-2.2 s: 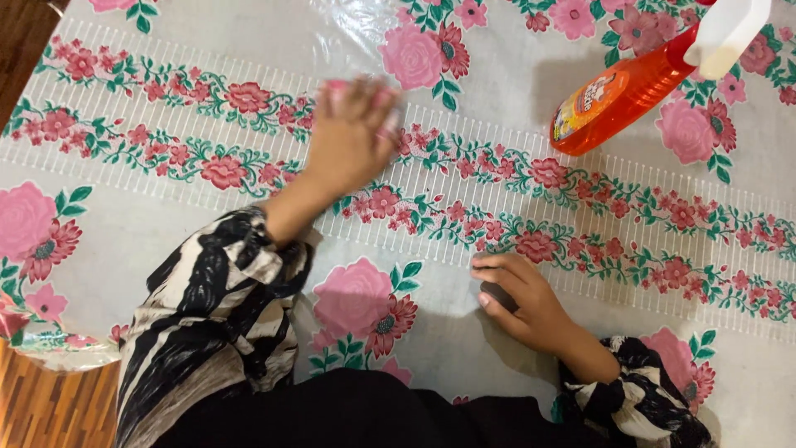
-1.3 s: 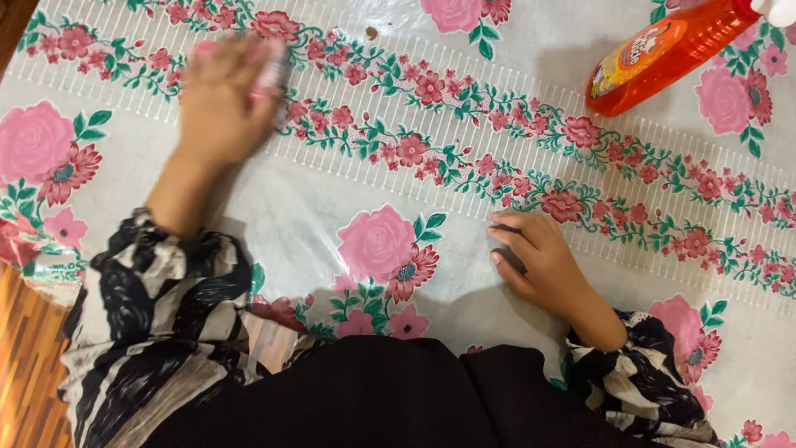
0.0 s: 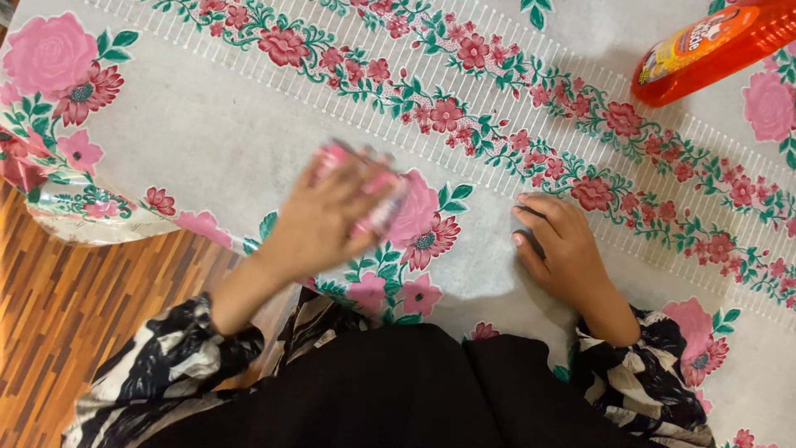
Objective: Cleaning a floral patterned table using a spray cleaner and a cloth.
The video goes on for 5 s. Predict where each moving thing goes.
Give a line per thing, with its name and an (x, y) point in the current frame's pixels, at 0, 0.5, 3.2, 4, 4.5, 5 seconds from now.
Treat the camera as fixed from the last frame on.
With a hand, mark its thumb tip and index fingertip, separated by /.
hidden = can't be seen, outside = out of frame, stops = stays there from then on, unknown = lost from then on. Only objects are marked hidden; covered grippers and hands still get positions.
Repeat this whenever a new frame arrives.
pink patterned cloth: (361, 187) (135, 96) hidden hidden (546, 42) (529, 247)
left hand: (378, 228)/(400, 180) (186, 112)/(144, 68) unknown
right hand: (517, 237)/(517, 211) (519, 240)/(517, 231) (506, 250)/(506, 248) (512, 231)/(508, 231) (532, 229)/(536, 225) (517, 242)/(542, 220)

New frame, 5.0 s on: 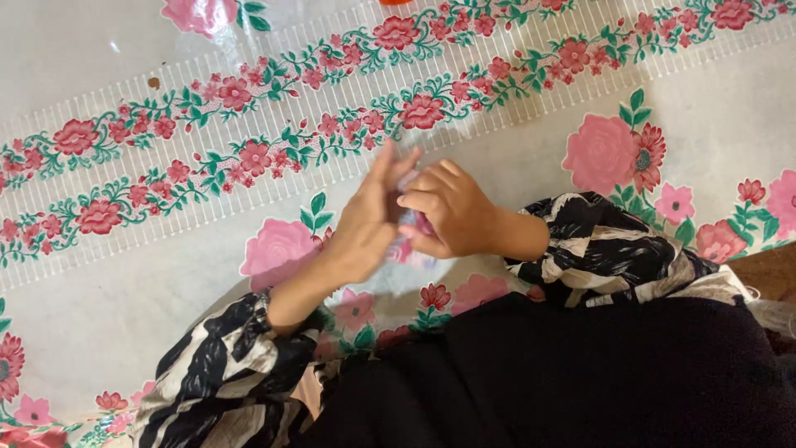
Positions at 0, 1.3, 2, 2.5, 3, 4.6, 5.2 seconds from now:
pink patterned cloth: (413, 227) (734, 139) (447, 216) (601, 54) hidden (640, 25) (468, 128)
left hand: (404, 219)/(394, 143) (361, 172)/(329, 122) (364, 167)/(331, 121) (372, 170)/(344, 123) (373, 175)/(352, 124) (382, 178)/(366, 129) (386, 175)/(367, 126)
right hand: (405, 227)/(403, 200) (682, 133)/(745, 115) (418, 255)/(435, 194) (561, 72)/(584, 30) unknown

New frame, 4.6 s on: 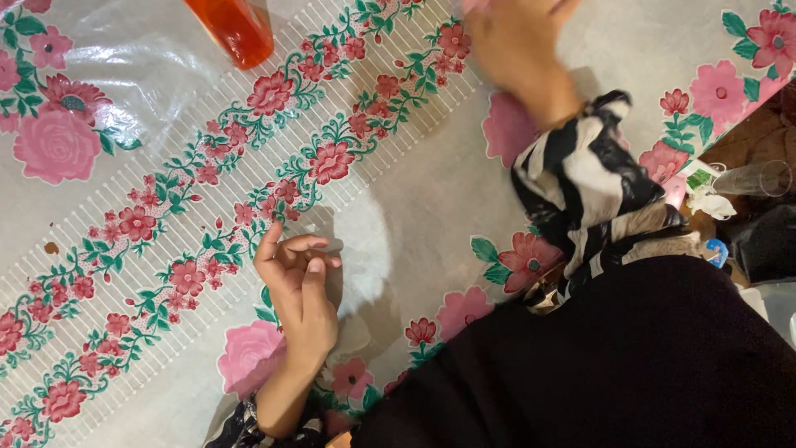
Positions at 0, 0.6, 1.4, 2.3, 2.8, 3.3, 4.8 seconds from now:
pink patterned cloth: (488, 6) (372, 177) (605, 58) (263, 160) outside hidden (401, 2)
left hand: (315, 260)/(278, 225) (318, 256)/(278, 222) (318, 255)/(277, 222) (346, 269)/(293, 260) (345, 268)/(291, 254) (342, 267)/(291, 249) (346, 263)/(290, 246)
right hand: (455, 20)/outside (386, 234)/(361, 187) (564, 70)/(613, 37) (275, 210)/(237, 174) (383, 8)/outside unknown

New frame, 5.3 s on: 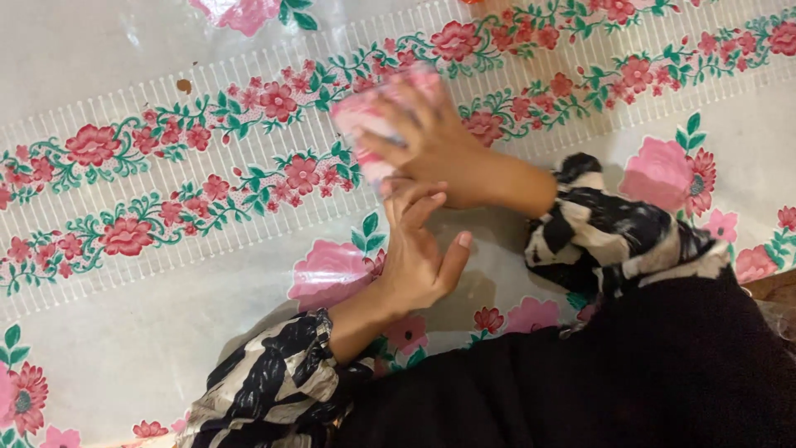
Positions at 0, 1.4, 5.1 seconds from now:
pink patterned cloth: (386, 122) hidden outside
orange spray cleaner bottle: (471, 1) hidden (48, 5)
left hand: (463, 233)/(437, 194) (463, 221)/(431, 186) outside
right hand: (386, 189)/(363, 129) (345, 69)/(326, 17) (245, 2)/outside

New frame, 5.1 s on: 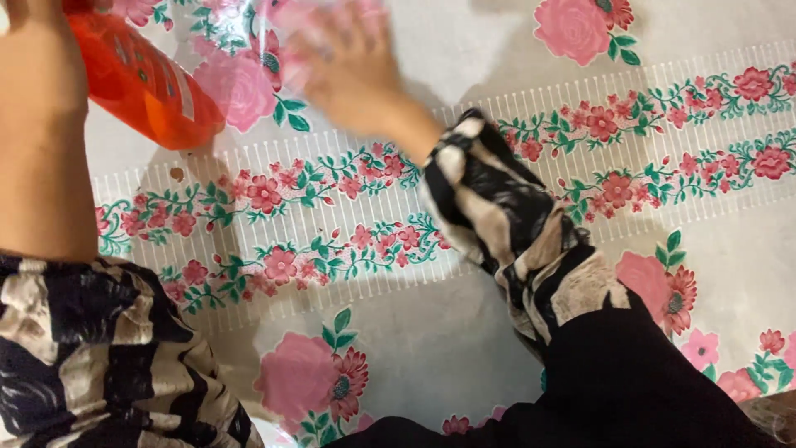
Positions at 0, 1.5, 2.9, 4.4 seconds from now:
pink patterned cloth: (326, 31) hidden hidden (716, 189)
orange spray cleaner bottle: (131, 77) (186, 28) stops
left hand: outside/(80, 5) (170, 93)/(90, 61) (430, 236)/(408, 166) (431, 216)/(408, 151)

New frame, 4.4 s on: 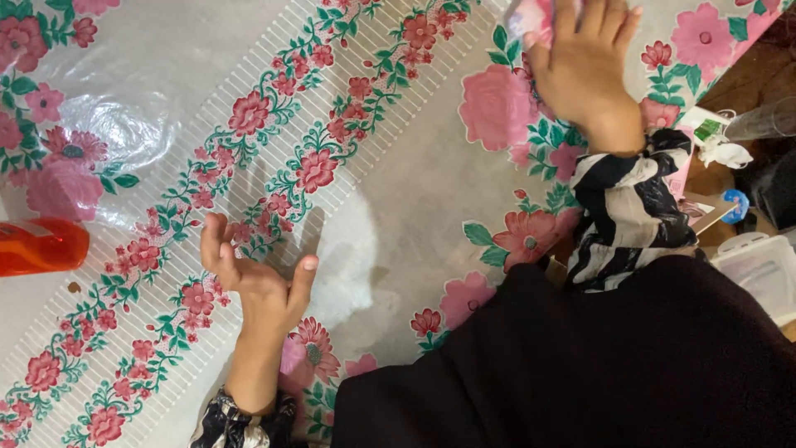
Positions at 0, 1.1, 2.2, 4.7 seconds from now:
pink patterned cloth: (553, 19) (552, 86) (377, 226) hidden
left hand: (316, 255)/(219, 244) (312, 247)/(228, 236) (240, 278)/(149, 293) (162, 263)/(97, 256)
right hand: (531, 42)/outside (534, 119)/(552, 73) (383, 269)/(357, 219) unknown

